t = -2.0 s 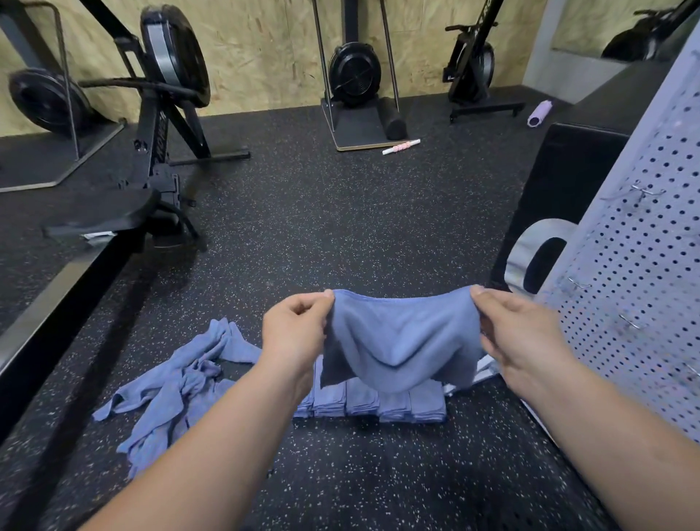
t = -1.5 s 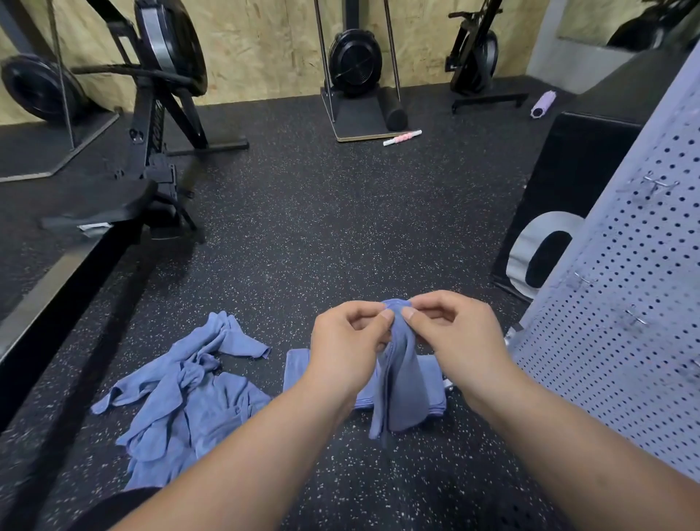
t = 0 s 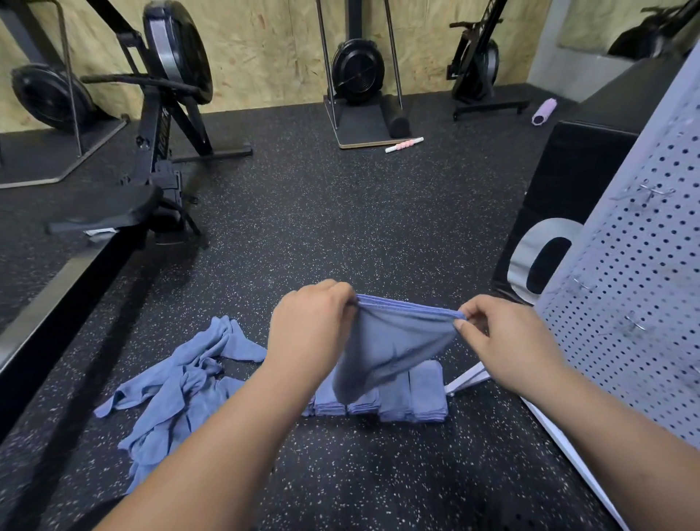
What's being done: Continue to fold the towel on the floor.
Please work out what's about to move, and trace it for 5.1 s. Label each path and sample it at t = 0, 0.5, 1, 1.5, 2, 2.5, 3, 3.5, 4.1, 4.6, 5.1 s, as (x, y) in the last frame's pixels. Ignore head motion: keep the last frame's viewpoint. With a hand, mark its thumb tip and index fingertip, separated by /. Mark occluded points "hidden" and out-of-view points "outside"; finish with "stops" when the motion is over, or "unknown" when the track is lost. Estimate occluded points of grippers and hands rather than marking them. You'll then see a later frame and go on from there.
blue towel: (392, 339) (403, 359) (410, 359) (400, 402) (379, 331) (397, 298) (413, 322) (402, 320) (401, 312) (405, 306) (409, 301)
left hand: (347, 304)/(349, 304) (350, 312)/(344, 312) (370, 325)/(377, 295) (387, 304)/(395, 299) (294, 254)/(301, 251) (265, 254)/(267, 256) (278, 266)/(282, 272) (292, 298)/(268, 273) (303, 316)/(303, 265) (305, 306)/(316, 277) (300, 299)/(308, 294)
right hand: (458, 320)/(462, 322) (459, 315)/(458, 313) (426, 325)/(429, 320) (423, 388)/(427, 374) (452, 370)/(467, 363) (509, 263)/(498, 269) (519, 260)/(496, 278) (500, 295)/(523, 246) (485, 311)/(483, 275) (497, 309)/(489, 286) (496, 286)/(499, 269)

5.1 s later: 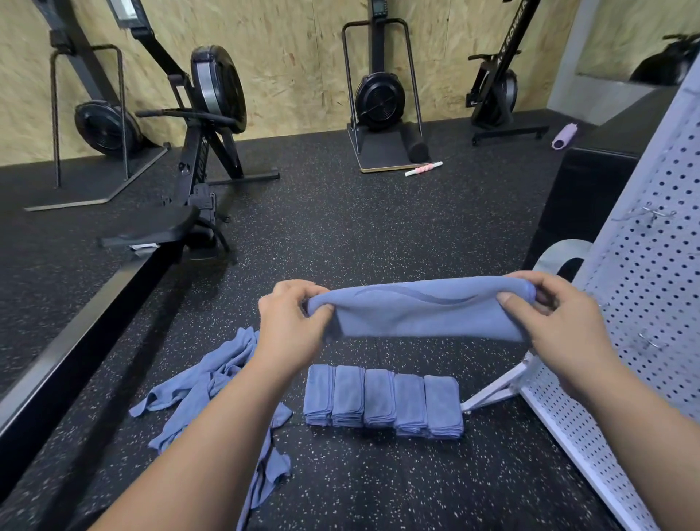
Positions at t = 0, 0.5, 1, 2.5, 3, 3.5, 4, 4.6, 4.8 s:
blue towel: (422, 309) (416, 312) (412, 314) (411, 328) (435, 337) (422, 349) (440, 387) (444, 398) (442, 396)
left hand: (324, 305)/(332, 301) (309, 285)/(308, 316) (305, 279)/(300, 314) (400, 322)/(377, 324) (402, 309)/(401, 330) (414, 315)/(405, 317) (434, 380)/(405, 355) (432, 398)/(437, 379) (433, 396)/(434, 376)
right hand: (502, 296)/(504, 281) (504, 286)/(495, 293) (499, 287)/(495, 292) (433, 349)/(410, 330) (453, 317)/(451, 301) (438, 322)/(427, 310) (455, 404)/(457, 366) (457, 407)/(451, 384) (454, 403)/(447, 380)

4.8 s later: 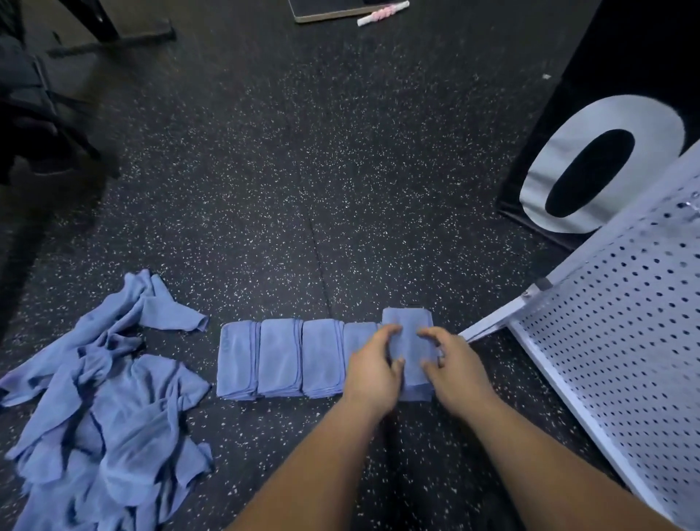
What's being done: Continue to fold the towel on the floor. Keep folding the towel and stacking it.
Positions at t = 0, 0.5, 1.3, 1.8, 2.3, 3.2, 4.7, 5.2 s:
blue towel: (148, 422) (148, 422) (148, 422) (148, 422) (125, 439) outside outside outside
left hand: (397, 359)/(398, 329) (404, 366)/(396, 328) (181, 508)/(166, 460) (166, 507)/(155, 469) (93, 485)/(96, 477) unknown
right hand: (426, 364)/(416, 333) (422, 355)/(418, 334) (244, 448)/(241, 395) (200, 478)/(193, 433) (165, 471)/(162, 419) unknown

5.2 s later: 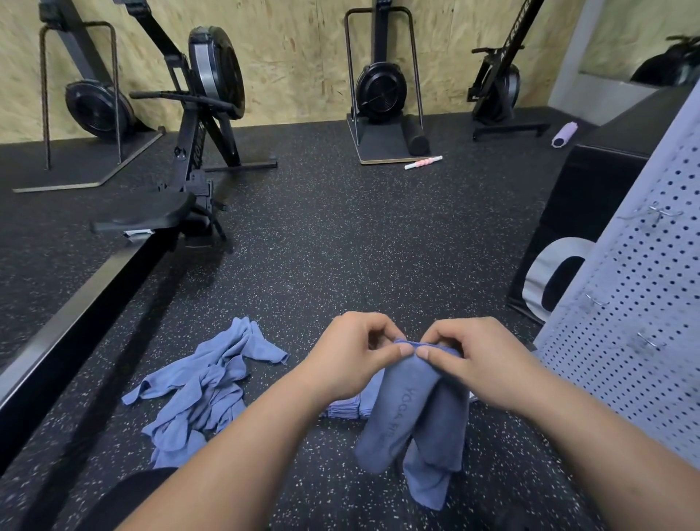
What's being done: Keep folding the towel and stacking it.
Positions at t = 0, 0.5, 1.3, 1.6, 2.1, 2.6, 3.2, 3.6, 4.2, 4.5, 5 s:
blue towel: (421, 416) (411, 369) (397, 382) (406, 373) (395, 386) (376, 331) (387, 412) (386, 385) (388, 402) (386, 386) (375, 334)
left hand: (409, 348)/(401, 348) (309, 281)/(306, 293) (346, 298)/(346, 306) (363, 329)/(368, 308) (344, 311)/(349, 315) (323, 304)/(324, 300) (372, 322)/(374, 302) (386, 323)/(393, 306) (397, 342)/(391, 337) (371, 314)/(371, 316) (290, 279)/(292, 282)
right hand: (421, 352)/(427, 355) (452, 326)/(458, 334) (432, 328)/(437, 335) (423, 328)/(427, 335) (433, 333)/(440, 337) (449, 304)/(436, 298) (412, 328)/(410, 325) (396, 331)/(414, 328) (401, 341)/(403, 344) (409, 344)/(404, 327) (449, 331)/(464, 336)

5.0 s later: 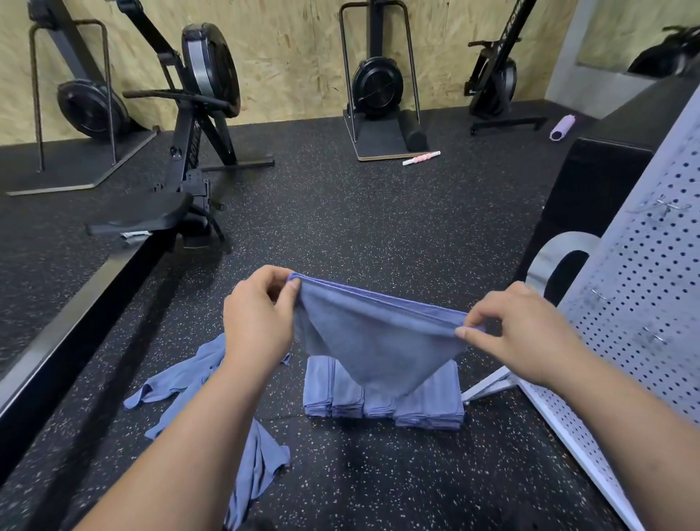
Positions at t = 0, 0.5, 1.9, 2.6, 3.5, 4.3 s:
blue towel: (381, 334) (378, 345) (395, 323) (412, 380) (398, 380) (416, 357)
left hand: (293, 280)/(296, 284) (300, 284)/(301, 283) (298, 277)/(301, 270) (343, 307)/(341, 315) (392, 328)/(396, 330) (361, 324)/(359, 326)
right hand: (456, 331)/(471, 335) (481, 311)/(482, 306) (500, 285)/(506, 286) (467, 299)/(467, 305) (404, 328)/(401, 324) (443, 304)/(437, 299)

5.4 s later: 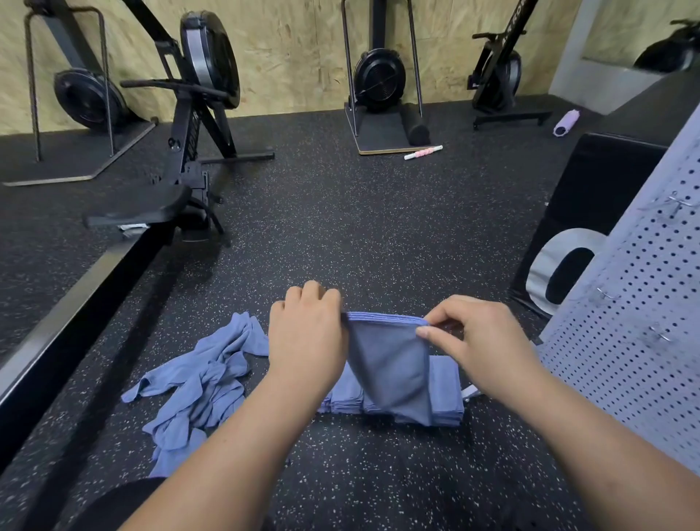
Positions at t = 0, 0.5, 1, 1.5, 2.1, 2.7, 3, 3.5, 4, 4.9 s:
blue towel: (392, 361) (405, 400) (397, 348) (387, 317) (404, 324) (399, 314) (405, 319) (403, 324) (404, 311) (407, 300)
left hand: (333, 318)/(336, 310) (395, 324)/(398, 321) (352, 283)/(360, 277) (284, 269)/(288, 271) (287, 269)/(290, 275) (298, 280)/(292, 277) (296, 286)/(284, 272) (303, 299)/(297, 265) (326, 305)/(328, 268) (306, 274)/(314, 280)
right hand: (419, 332)/(428, 332) (409, 362)/(409, 347) (422, 377)/(438, 367) (450, 319)/(466, 323) (476, 279)/(479, 291) (496, 294)/(500, 242) (500, 294)/(481, 275) (494, 307)/(474, 299) (477, 332)/(472, 293) (493, 309)/(487, 279)

